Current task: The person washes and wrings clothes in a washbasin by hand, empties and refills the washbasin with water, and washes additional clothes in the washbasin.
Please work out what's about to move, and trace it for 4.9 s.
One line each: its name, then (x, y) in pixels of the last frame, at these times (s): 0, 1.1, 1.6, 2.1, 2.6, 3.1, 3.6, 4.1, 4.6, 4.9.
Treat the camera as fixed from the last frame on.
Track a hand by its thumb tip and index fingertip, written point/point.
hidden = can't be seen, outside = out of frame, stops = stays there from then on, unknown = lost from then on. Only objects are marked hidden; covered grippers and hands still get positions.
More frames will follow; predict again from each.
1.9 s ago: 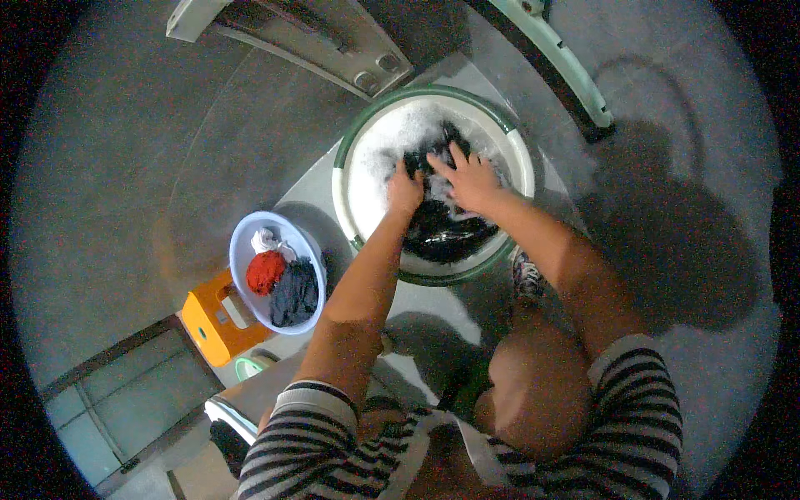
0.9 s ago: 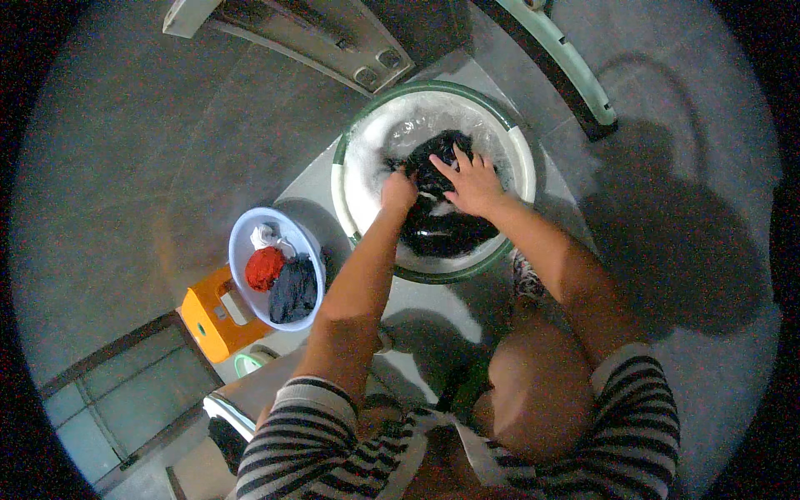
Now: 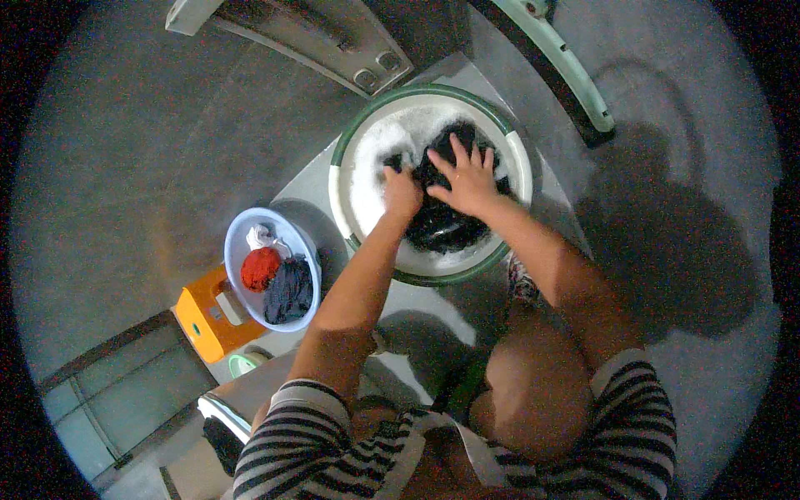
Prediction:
black garment: (446, 200) (400, 163) (425, 194) (449, 147) (458, 138) (411, 206) (476, 182) (472, 177) (416, 188) (340, 435)
right hand: (436, 182)/(437, 145) (432, 128)/(415, 91) (450, 185)/(449, 165) (477, 166)/(473, 151) (426, 74)/(430, 25) (351, 14)/outside (468, 192)/(441, 170) (487, 185)/(477, 172) (123, 313)/(191, 166) unknown

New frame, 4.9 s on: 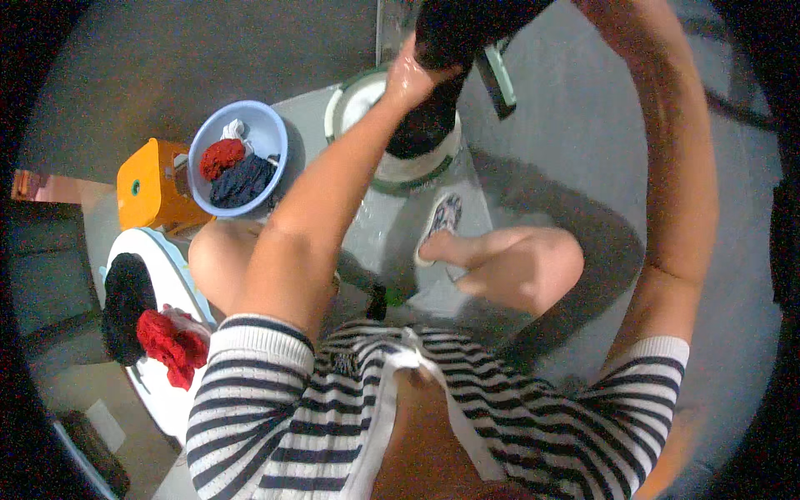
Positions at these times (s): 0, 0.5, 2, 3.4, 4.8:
black garment: (448, 50) (419, 70) (439, 139) (205, 100) (151, 325)
bunch of red clothes: (171, 345) (171, 345) (171, 345) (171, 345) (362, 133)
left hand: (458, 75)/(425, 34) (394, 32)/(404, 31) (462, 183)/(471, 168) (176, 74)/(202, 58) (348, 107)/(367, 124)
right hand: outside (456, 118)/(440, 121) (419, 143)/(412, 139) (255, 51)/(236, 69) (437, 102)/(430, 99)

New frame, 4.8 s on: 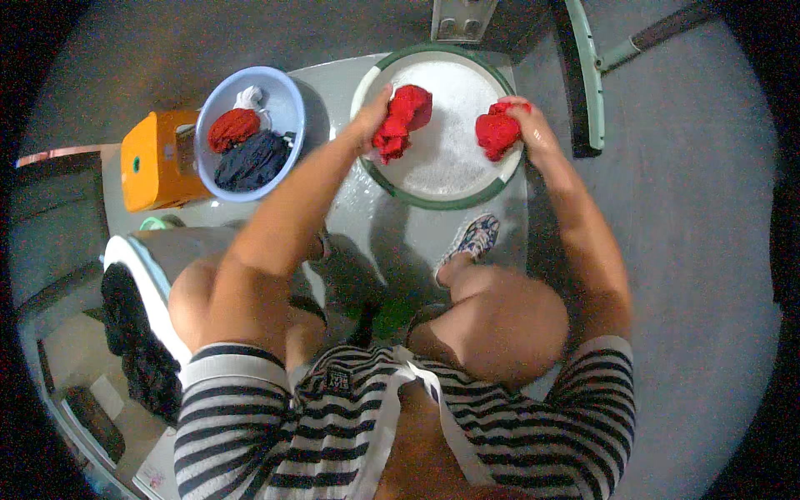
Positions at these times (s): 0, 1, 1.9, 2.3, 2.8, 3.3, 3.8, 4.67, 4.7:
bunch of red clothes: (402, 121) (431, 141) (395, 142) (450, 151) (432, 135) (447, 146) (433, 130) (426, 139) (424, 139)
left hand: (390, 88)/(411, 113) (427, 111)/(453, 121) (417, 130)/(424, 128) (447, 140)/(446, 145) (419, 111)/(437, 125) (439, 129)/(445, 135) (429, 111)/(446, 128) (406, 126)/(396, 111) (404, 126)/(394, 112)
right hand: (508, 109)/(500, 101) (397, 152)/(405, 144) (393, 141)/(398, 127) (468, 120)/(472, 125) (434, 134)/(438, 118) (461, 121)/(469, 117) (432, 132)/(437, 133) (453, 147)/(466, 131) (451, 137)/(467, 122)

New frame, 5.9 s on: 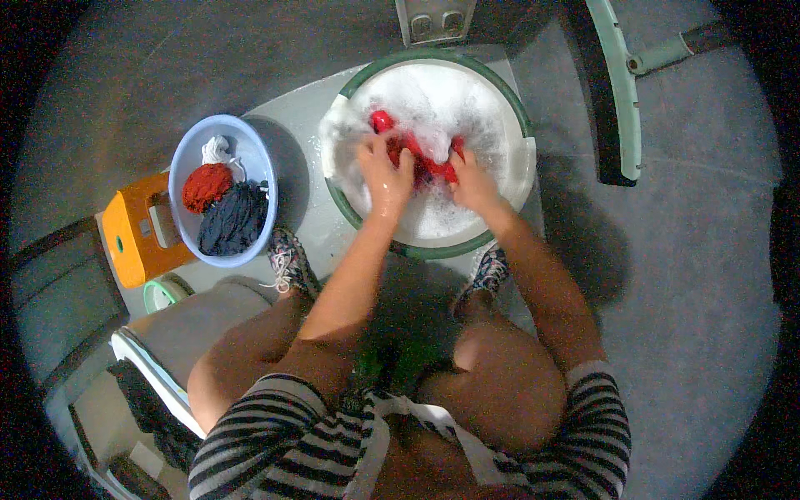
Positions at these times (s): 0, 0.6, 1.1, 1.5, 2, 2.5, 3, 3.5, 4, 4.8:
bunch of red clothes: (419, 154) (453, 170) (422, 149) (447, 174) (431, 166) (447, 174) (433, 165) (441, 182) (446, 170) (498, 199)
left hand: (413, 150)/(389, 131) (446, 165)/(456, 174) (396, 147)/(385, 153) (452, 121)/(460, 130) (417, 144)/(439, 155) (434, 160)/(444, 160) (421, 147)/(433, 160) (429, 168)/(438, 170) (415, 144)/(430, 156) (448, 147)/(504, 176)
right hand: (455, 183)/(454, 152) (475, 141)/(483, 137) (435, 161)/(437, 146) (471, 156)/(465, 113) (443, 160)/(442, 143) (463, 149)/(471, 148) (436, 171)/(436, 160) (456, 149)/(462, 142) (445, 170)/(445, 162) (493, 206)/(496, 176)

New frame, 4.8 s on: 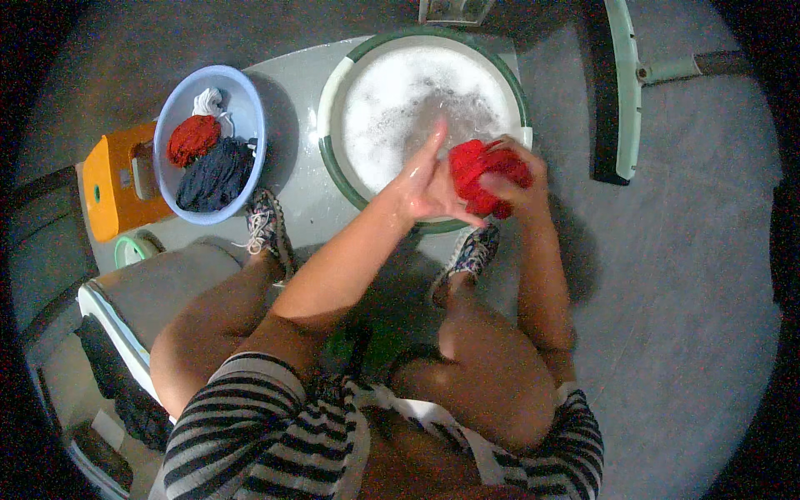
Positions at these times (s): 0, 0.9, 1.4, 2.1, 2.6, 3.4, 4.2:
bunch of red clothes: (488, 176) (414, 248) (300, 197) (278, 176) (261, 173) (485, 87) (355, 239)
white washbasin with green rim: (425, 130) (425, 130) (426, 129) (403, 158) (381, 178) (438, 178) (469, 139)
left hand: (443, 121)/(494, 157) (451, 293)/(466, 282) (323, 153)/(326, 126) (297, 138)/(303, 139) (298, 122)/(299, 121) outside/(486, 8) (365, 167)/(372, 158)
right hand: (483, 181)/(487, 154) (390, 236)/(401, 243) (519, 137)/(534, 134) (483, 169)/(484, 164) (446, 198)/(452, 194) (429, 217)/(432, 201) unknown

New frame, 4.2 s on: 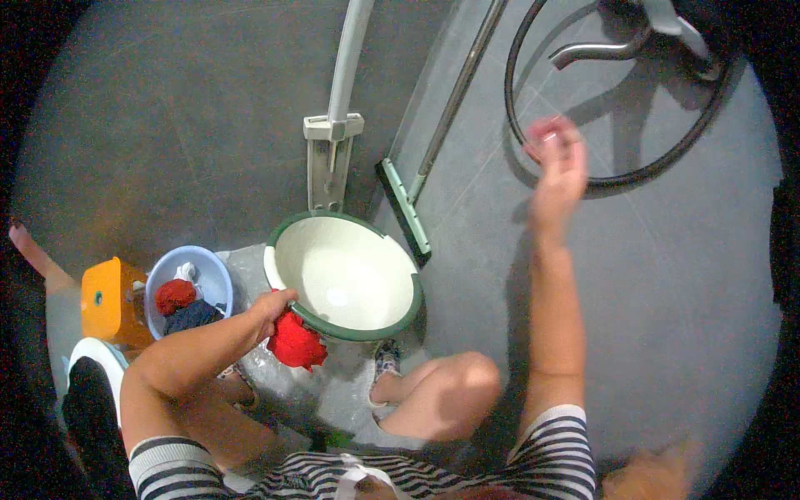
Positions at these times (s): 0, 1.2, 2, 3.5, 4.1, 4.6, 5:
bunch of red clothes: (296, 339) (282, 357) (281, 250) (277, 276) (250, 271) (238, 272) (257, 267)
white washbasin with green rim: (342, 276) (389, 303) (385, 222) (319, 274) (338, 276) stops
left hand: (297, 293)/(299, 296) (314, 321)/(316, 331) (302, 211)/(296, 207) (298, 227)/(299, 214) (265, 218)/(269, 208) (249, 214)/(255, 205) (262, 206)/(269, 196)
right hand: (548, 135)/(549, 120) (475, 241)/(467, 235) (441, 291)/(469, 272) (319, 331)/(305, 329) (372, 310)/(388, 308) (361, 309)/(365, 311) (364, 315)/(364, 315)

